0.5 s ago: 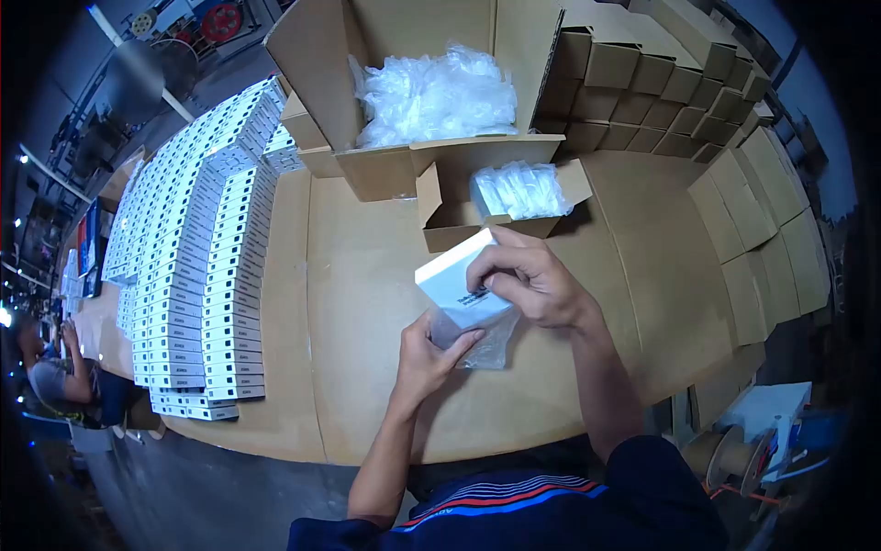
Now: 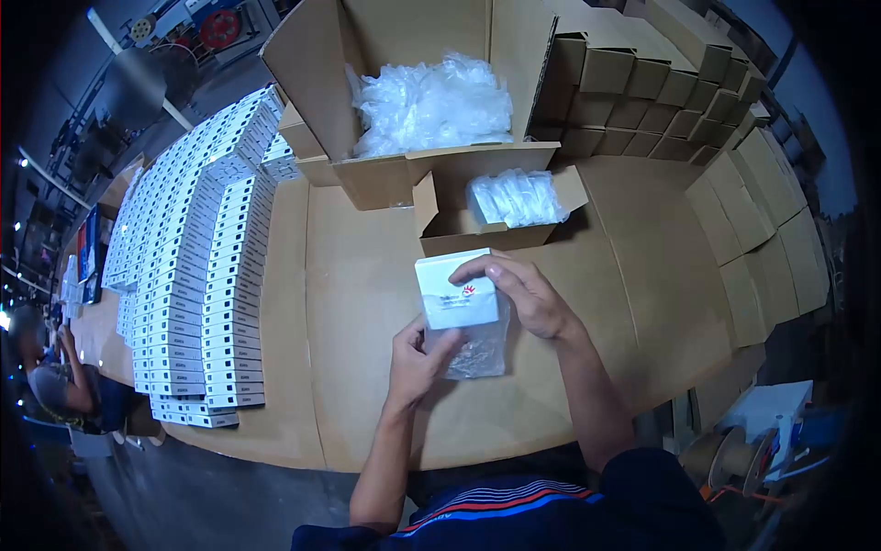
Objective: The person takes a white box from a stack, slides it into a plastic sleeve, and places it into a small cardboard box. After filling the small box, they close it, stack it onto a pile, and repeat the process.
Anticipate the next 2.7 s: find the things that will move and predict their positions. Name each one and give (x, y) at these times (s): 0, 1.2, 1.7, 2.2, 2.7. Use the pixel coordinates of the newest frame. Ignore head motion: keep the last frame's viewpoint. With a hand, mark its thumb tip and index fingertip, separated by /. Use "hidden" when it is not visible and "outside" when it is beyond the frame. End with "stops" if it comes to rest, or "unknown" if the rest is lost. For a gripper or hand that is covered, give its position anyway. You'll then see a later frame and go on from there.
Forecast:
white product box with logo: (457, 292) (455, 310) (453, 319) (464, 312) (458, 320)
clear plastic sleeve: (475, 344) (452, 349) (453, 325) (461, 317) (458, 316)
left hand: (455, 329)/(456, 314) (413, 318)/(416, 303) (414, 311)/(401, 309) (463, 330)/(430, 284) (421, 303)/(440, 306)
right hand: (486, 272)/(456, 277) (492, 314)/(496, 307) (481, 313)/(483, 298) (477, 323)/(478, 295) (476, 333)/(473, 322)

